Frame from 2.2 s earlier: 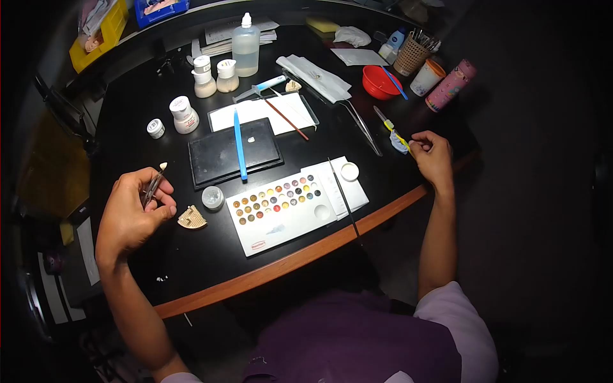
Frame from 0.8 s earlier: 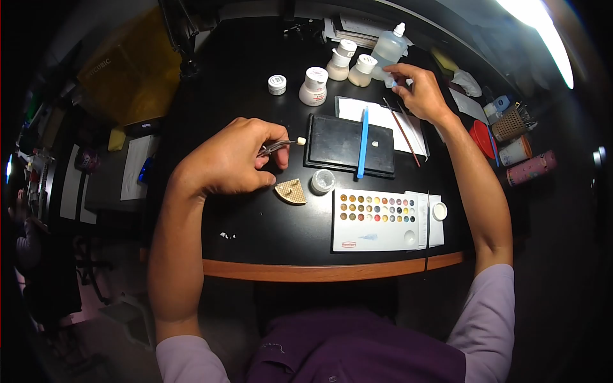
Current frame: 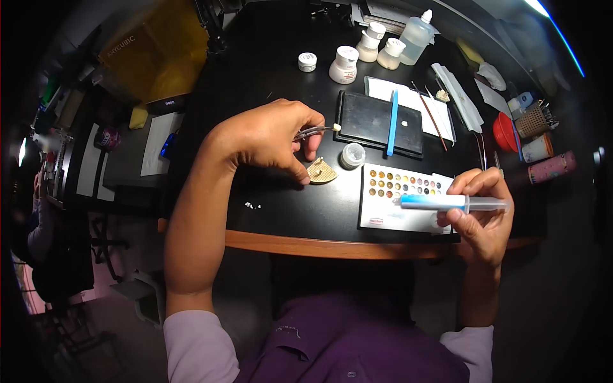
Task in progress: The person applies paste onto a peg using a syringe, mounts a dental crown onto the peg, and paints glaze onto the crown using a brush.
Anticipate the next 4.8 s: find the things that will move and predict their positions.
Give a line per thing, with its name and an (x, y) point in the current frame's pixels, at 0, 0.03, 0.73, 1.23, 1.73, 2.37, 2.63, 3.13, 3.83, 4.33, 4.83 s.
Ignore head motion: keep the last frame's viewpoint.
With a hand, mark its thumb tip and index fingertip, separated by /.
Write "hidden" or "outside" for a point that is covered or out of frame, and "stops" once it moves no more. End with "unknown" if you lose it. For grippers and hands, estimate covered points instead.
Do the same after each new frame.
syringe with blue label: (450, 202) (446, 206) (402, 220) (397, 222) (379, 210) (363, 199) (363, 195) (364, 196) (359, 195) (359, 195) (485, 182)
metal tweezers: (308, 132) (308, 130) (313, 137) (315, 140) (315, 138) (317, 140) (319, 140) (319, 140) (319, 141) hidden hidden
white dental crown: (337, 127) (337, 126) (340, 135) (340, 139) (342, 136) (342, 139) (345, 139) (345, 139) (344, 140) (344, 140) (337, 133)
left hand: (300, 181)/(304, 152) (299, 181)/(304, 152) (302, 189)/(301, 153) (304, 192)/(302, 156) (300, 186)/(315, 157) (305, 186)/(313, 161) (306, 180)/(320, 155) (305, 182)/(320, 158) (310, 185)/(320, 156) (307, 182)/(317, 158) (303, 181)/(321, 148)
right hand: (451, 207)/(471, 188) (444, 216)/(464, 194) (400, 233)/(415, 207) (398, 235)/(404, 217) (400, 242)/(396, 212) (373, 214)/(380, 203) (376, 213)/(384, 202) (378, 214)/(386, 206) (377, 213)/(383, 205) (376, 213)/(382, 205) (485, 190)/(494, 189)

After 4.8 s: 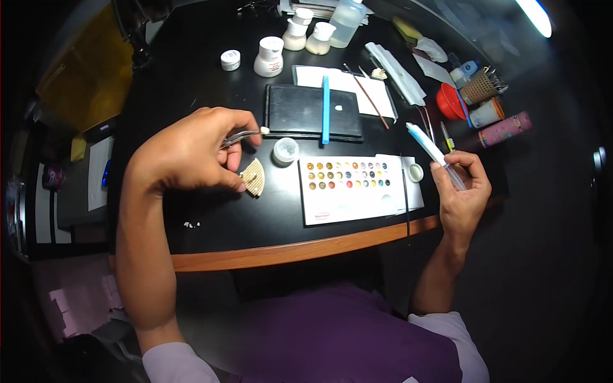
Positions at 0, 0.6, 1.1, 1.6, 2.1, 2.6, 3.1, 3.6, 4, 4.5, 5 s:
syringe with blue label: (436, 155) (446, 178) stops
metal tweezers: hidden (268, 118) (302, 129) (340, 171) (313, 188) (298, 188) (294, 189) (293, 188) (297, 182) (298, 171) (299, 172)
honeycomb firing tray with peg: (253, 178) (248, 193) (248, 193) (250, 183) (250, 184) (253, 187) (256, 186) (259, 182) (274, 176) (285, 171) (286, 172)
white dental crown: (264, 130) (295, 88) (309, 61) (332, 131) (294, 157) (272, 165) (265, 166) (267, 165) (270, 162) (274, 157) (275, 159)
left hand: (236, 188)/(250, 149) (277, 127)/(303, 132) (324, 109)/(335, 106) (238, 195)/(257, 153) (240, 194)/(250, 166) (247, 202)/(250, 167) (251, 203)/(251, 166) (256, 201)/(252, 163) (266, 197)/(260, 158) (272, 193)/(268, 155) (271, 190)/(266, 156)
right hand: (436, 162)/(446, 160) (422, 190)/(431, 183) (291, 165)/(274, 173) (343, 198)/(322, 194) (321, 211)/(301, 215) (300, 211)/(298, 218) (296, 211)/(296, 218) (297, 210)/(297, 219) (308, 197)/(310, 209) (310, 183)/(321, 207) (310, 185)/(322, 209)

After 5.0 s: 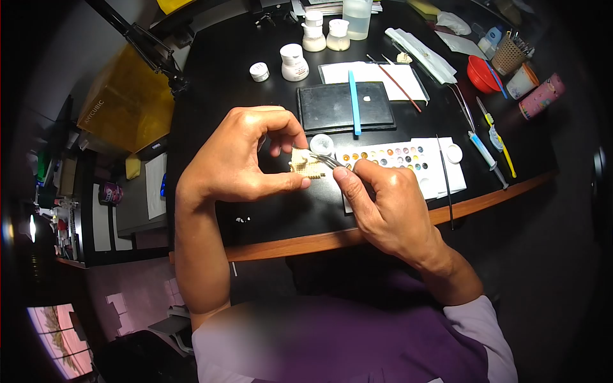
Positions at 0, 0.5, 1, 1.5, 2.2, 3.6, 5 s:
metal tweezers: (333, 164) (335, 169) (280, 209) (307, 211) stops
honeycomb firing tray with peg: (306, 164) (302, 162) (301, 155) (313, 161) (330, 167) (296, 166) (302, 159)
white dental crown: (306, 154) (301, 155) (286, 146) (300, 154) (317, 166) (295, 170) (295, 161)
thin black brush: (446, 179) (446, 179) (446, 179) (446, 179) (466, 187) (375, 123) (403, 154)
left hand: (304, 182)/(296, 153) (299, 184)/(294, 150) (292, 176)/(286, 145) (301, 182)/(299, 150) (316, 189)/(321, 154) (289, 188)/(295, 155) (294, 182)/(306, 146)
right hand: (339, 174)/(356, 196) (348, 181)/(363, 198) (307, 223)/(312, 224) (452, 181)/(445, 165) (462, 190)/(468, 177) (347, 135)/(347, 129) (376, 150)/(385, 136)

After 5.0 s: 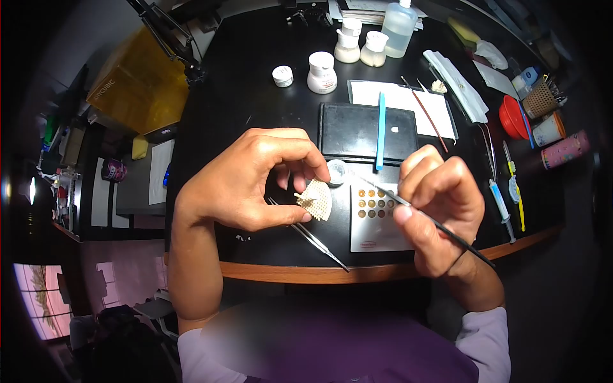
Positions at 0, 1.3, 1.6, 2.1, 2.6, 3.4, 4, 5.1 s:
honeycomb firing tray with peg: (316, 200) (332, 209) (332, 209) (332, 210) (332, 209) (332, 211) (332, 211) (308, 192)
white dental crown: (307, 196) (324, 198) (323, 199) (321, 199) (321, 199) (322, 200) (323, 200) (305, 187)
thin black brush: (426, 220) (395, 252) (396, 252) (393, 253) (394, 254) (392, 252) (391, 254) (396, 167)
left hand: (303, 218)/(322, 182) (321, 230)/(343, 188) (318, 230)/(342, 188) (319, 232)/(341, 189) (319, 233)/(341, 189) (319, 234)/(341, 190) (319, 233)/(341, 189) (293, 209)/(314, 173)
right hand: (399, 209)/(413, 200) (372, 235)/(386, 239) (374, 238)/(388, 239) (367, 240)/(379, 244) (370, 239)/(383, 243) (365, 235)/(390, 247) (364, 237)/(385, 249) (354, 170)/(358, 168)

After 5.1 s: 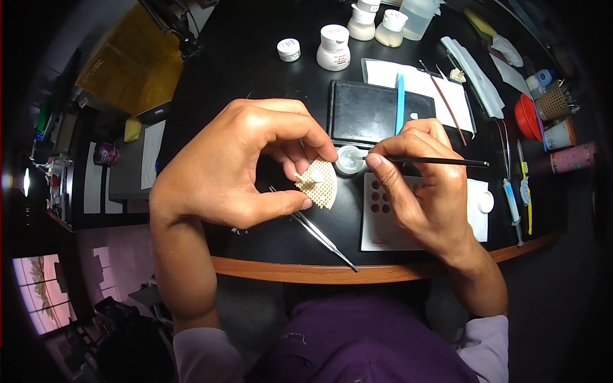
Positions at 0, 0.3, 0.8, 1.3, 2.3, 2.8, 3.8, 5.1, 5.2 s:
honeycomb firing tray with peg: (319, 184) (320, 185) (320, 186) (322, 186) (337, 205) stops
white dental crown: (315, 177) (318, 178) (311, 181) (311, 181) (327, 191) stops
thin black brush: (421, 160) (423, 156) (416, 161) (421, 160) (411, 261) (409, 263) (406, 259) stops
left hand: (301, 203)/(327, 161) (302, 203)/(329, 163) (300, 204)/(329, 165) (302, 208)/(331, 164) (319, 230)/(352, 180) stops
right hand: (372, 160)/(378, 158) (369, 160)/(377, 160) (369, 163)/(374, 161) (371, 164)/(376, 159) (380, 241)/(397, 247) (381, 245)/(393, 252) (378, 244)/(393, 248) (375, 242)/(388, 244) (375, 242)/(388, 244)

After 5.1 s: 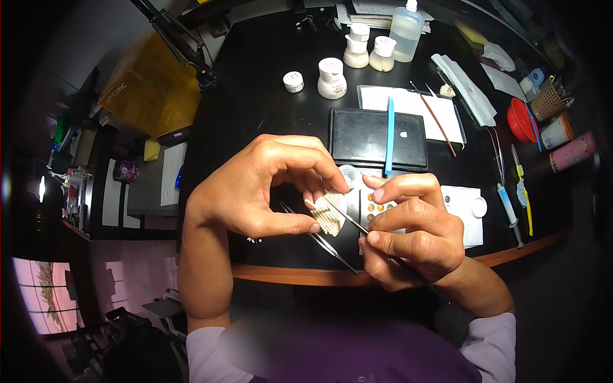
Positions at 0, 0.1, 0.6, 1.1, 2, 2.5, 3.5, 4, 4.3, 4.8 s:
honeycomb firing tray with peg: (329, 213) (329, 213) (329, 212) (329, 210) (306, 171) (307, 170) hidden hidden hidden hidden
white dental crown: (322, 203) (322, 203) (322, 203) (322, 201) (303, 161) (305, 160) hidden hidden hidden hidden
thin black brush: (387, 249) (387, 249) (388, 251) (388, 253) (464, 149) (437, 149) (464, 156) (456, 176) (454, 177) (471, 167)
white dental crown: (403, 134) (403, 134) (403, 134) (403, 134) (403, 134) (403, 134) (430, 131) (420, 139) (421, 142) (412, 138)
left hand: (317, 230)/(343, 191) (316, 230)/(342, 191) (316, 229)/(342, 190) (315, 228)/(342, 190) (298, 185)/(306, 159) (301, 183)/(307, 159) (371, 129)/(368, 134) (417, 134)/(425, 126) (418, 143)/(427, 133) (411, 143)/(419, 133)
right hand: (363, 240)/(370, 239) (363, 240)/(370, 239) (366, 244)/(373, 243) (369, 241)/(374, 245) (436, 135)/(435, 125) (412, 136)/(414, 130) (434, 134)/(442, 133) (427, 152)/(439, 153) (423, 157)/(435, 156) (440, 143)/(460, 140)

